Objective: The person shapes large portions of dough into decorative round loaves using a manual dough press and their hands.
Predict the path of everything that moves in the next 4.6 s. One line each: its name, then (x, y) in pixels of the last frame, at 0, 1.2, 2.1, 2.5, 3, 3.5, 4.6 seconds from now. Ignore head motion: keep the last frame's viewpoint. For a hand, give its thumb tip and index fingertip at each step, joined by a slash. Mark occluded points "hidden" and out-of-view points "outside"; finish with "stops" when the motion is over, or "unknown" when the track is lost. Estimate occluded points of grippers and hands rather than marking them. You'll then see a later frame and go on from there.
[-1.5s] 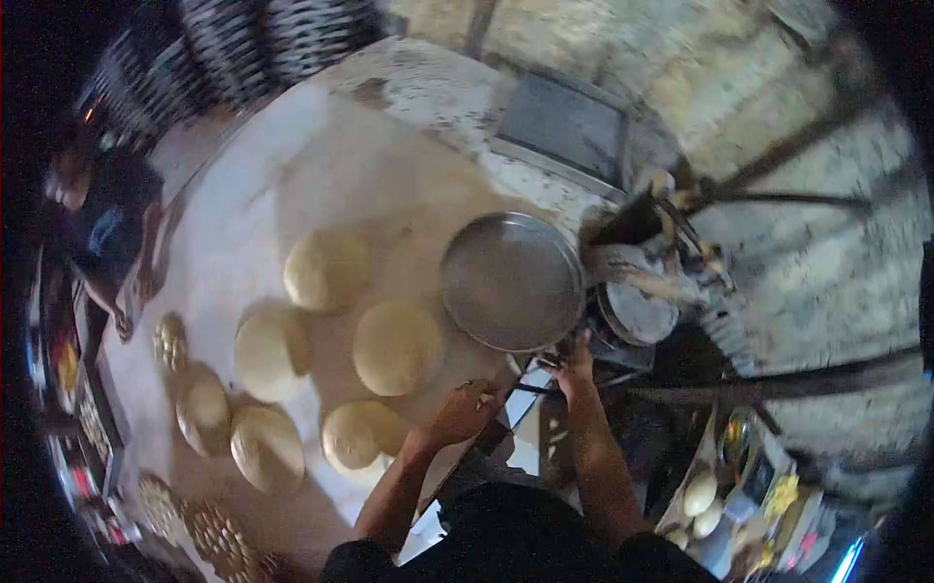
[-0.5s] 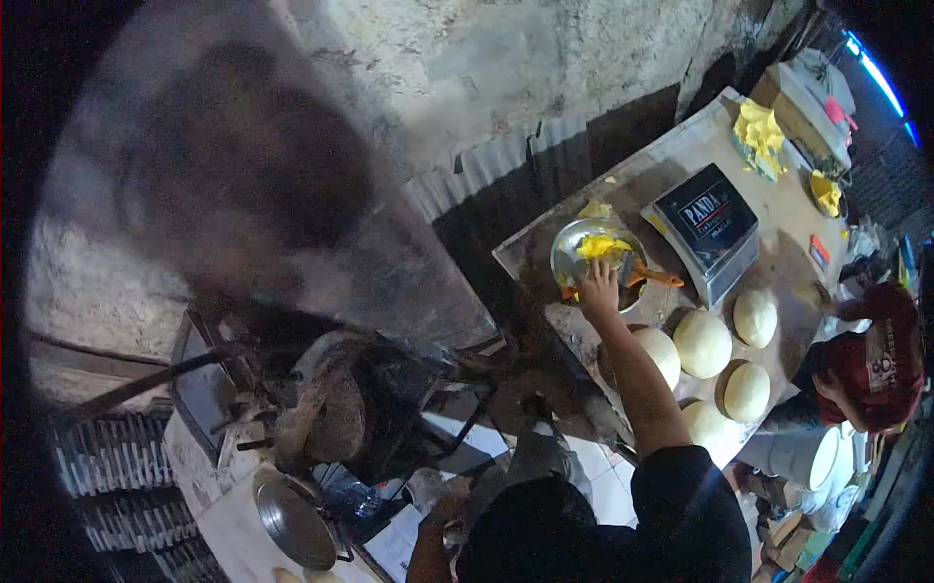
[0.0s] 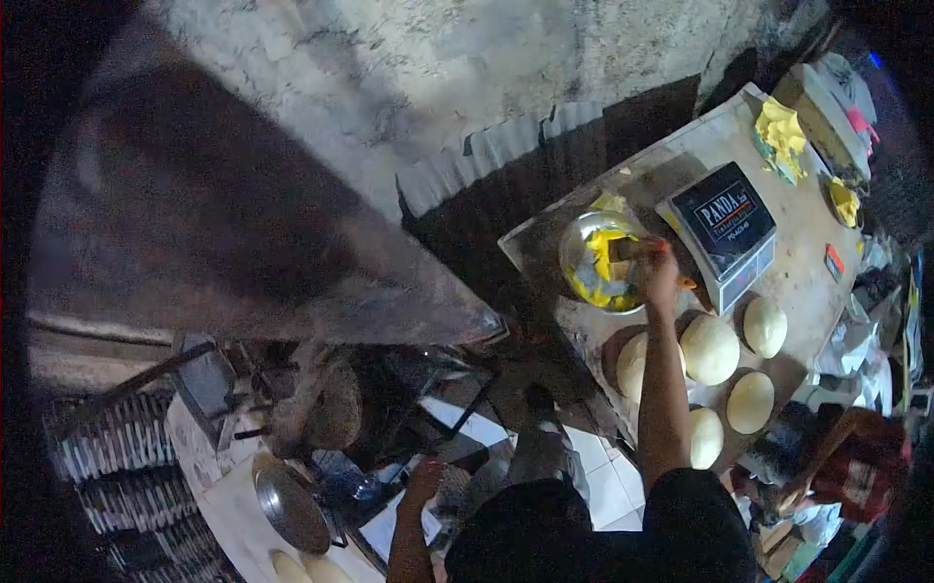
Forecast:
pastry brush: (635, 249) (281, 538) (276, 511) (541, 373) (601, 316) hidden hidden
left hand: (438, 464)/(436, 458) (310, 552)/(312, 546) (311, 545)/(318, 537) (432, 524)/(434, 520) (438, 492)/(441, 483) outside outside
right hand: (644, 248)/(648, 242) (295, 536)/(292, 531) (274, 510)/(277, 502) (581, 360)/(563, 362) (445, 475)/(445, 470) outside/(374, 582) outside

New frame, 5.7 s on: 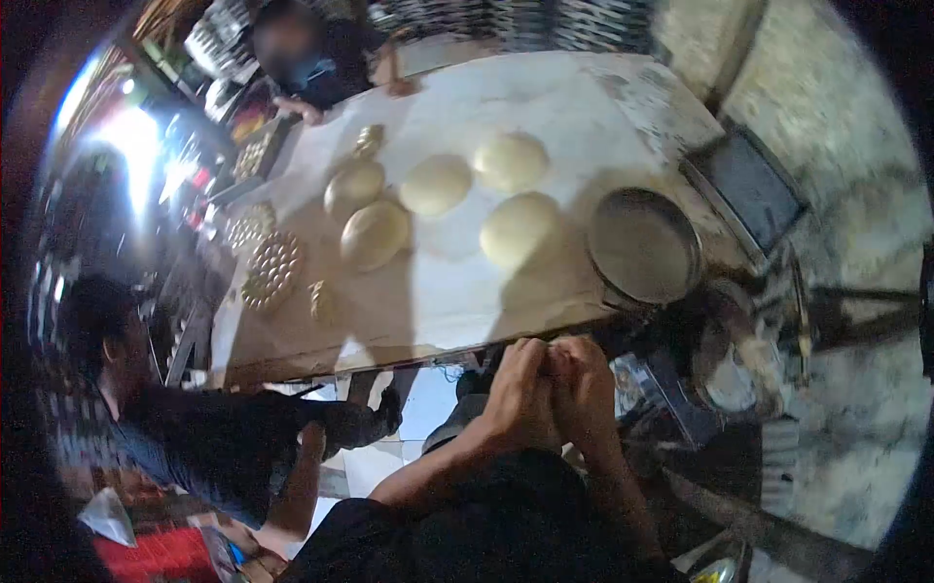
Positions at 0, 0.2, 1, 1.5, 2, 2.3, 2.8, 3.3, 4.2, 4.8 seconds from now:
large dough ball: (454, 287) (464, 309) (426, 258) (412, 314) (414, 299) (450, 307) (706, 259) (650, 222) stops
left hand: (551, 367)/(547, 355) (507, 280)/(500, 252) (421, 215)/(425, 213) (407, 290)/(412, 277) (379, 281)/(392, 288) (423, 270)/(445, 288) (592, 252)/(597, 257) (614, 233)/(609, 221) (642, 244)/(649, 220) (643, 219)/(644, 212)
right hand: (557, 354)/(559, 350) (517, 273)/(529, 275) (459, 232)/(465, 232) (424, 299)/(436, 289) (439, 272)/(438, 285) (475, 292)/(481, 292) (717, 266)/(727, 239) (657, 253)/(669, 243) (639, 231)/(654, 217) (657, 204)/(654, 208)

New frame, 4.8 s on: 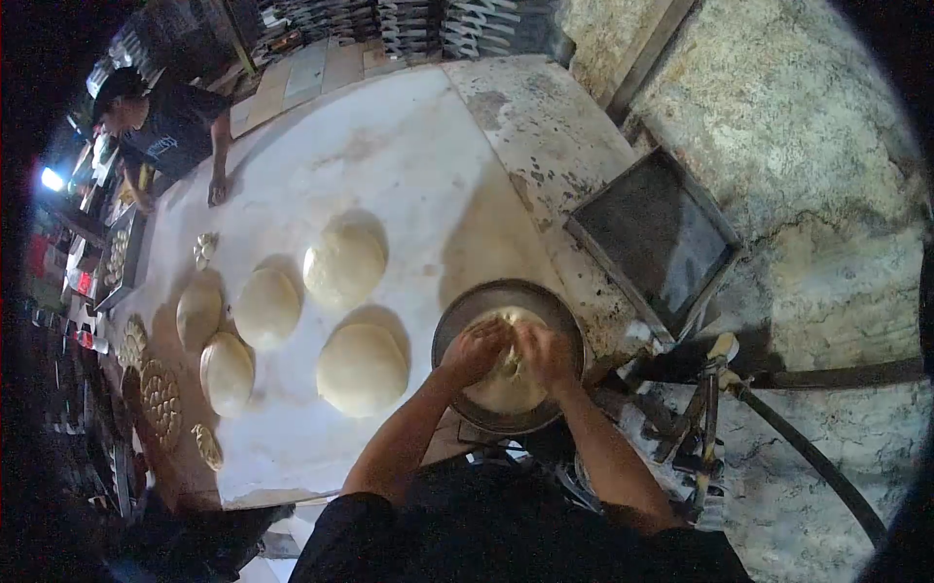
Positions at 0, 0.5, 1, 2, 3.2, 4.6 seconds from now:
pastry brush: hidden hidden hidden outside (541, 423) (489, 390)
left hand: (501, 348)/(504, 334) (500, 349)/(501, 315) (516, 397)/(522, 369) (545, 575)/(544, 565) (471, 415)/(477, 392) (453, 458)/(472, 434)
right hand: (518, 333)/(518, 325) (518, 340)/(517, 322) (497, 362)/(506, 333) outside (535, 455)/(549, 435) (494, 415)/(499, 409)

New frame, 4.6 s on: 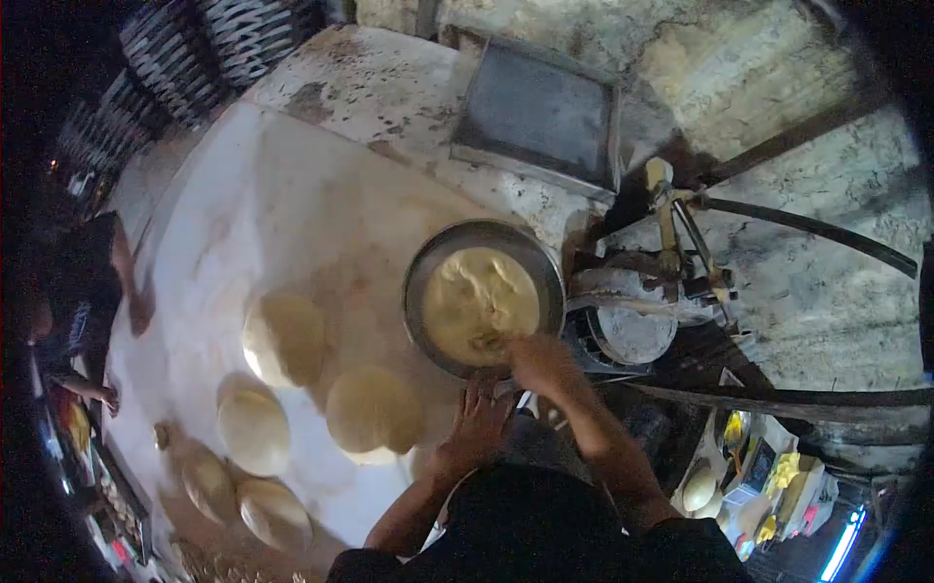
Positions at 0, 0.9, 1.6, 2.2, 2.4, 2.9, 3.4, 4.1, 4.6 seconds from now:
round metal pan: (483, 299) (483, 299) (483, 299) (481, 299) (494, 330) (580, 423) (610, 435) (555, 362) (562, 335)
pastry brush: (496, 345) (653, 438) (731, 451) stops
large dough ball: (480, 305) (480, 305) (480, 305) (481, 305) (493, 335) (585, 430) (623, 441) (587, 369) hidden
short metal dough press handle: (699, 248) (699, 248) (699, 248) (699, 248) (699, 248) (699, 248) (699, 248) (702, 248) (646, 261)
left hand: (511, 425)/(510, 392) (529, 479)/(497, 462) (605, 474)/(600, 464) (500, 460)/(496, 451) (489, 438)/(496, 440) (534, 446)/(535, 432) (567, 429)/(557, 423) (734, 270)/(726, 258) (672, 284)/(664, 271)
right hand: (516, 363)/(516, 354) (655, 452)/(652, 439) (623, 467)/(613, 464) (538, 344)/(530, 349) (538, 406)/(530, 404) (630, 464)/(621, 467) (666, 481)/(659, 479) (571, 401)/(575, 399) (596, 365)/(585, 365)

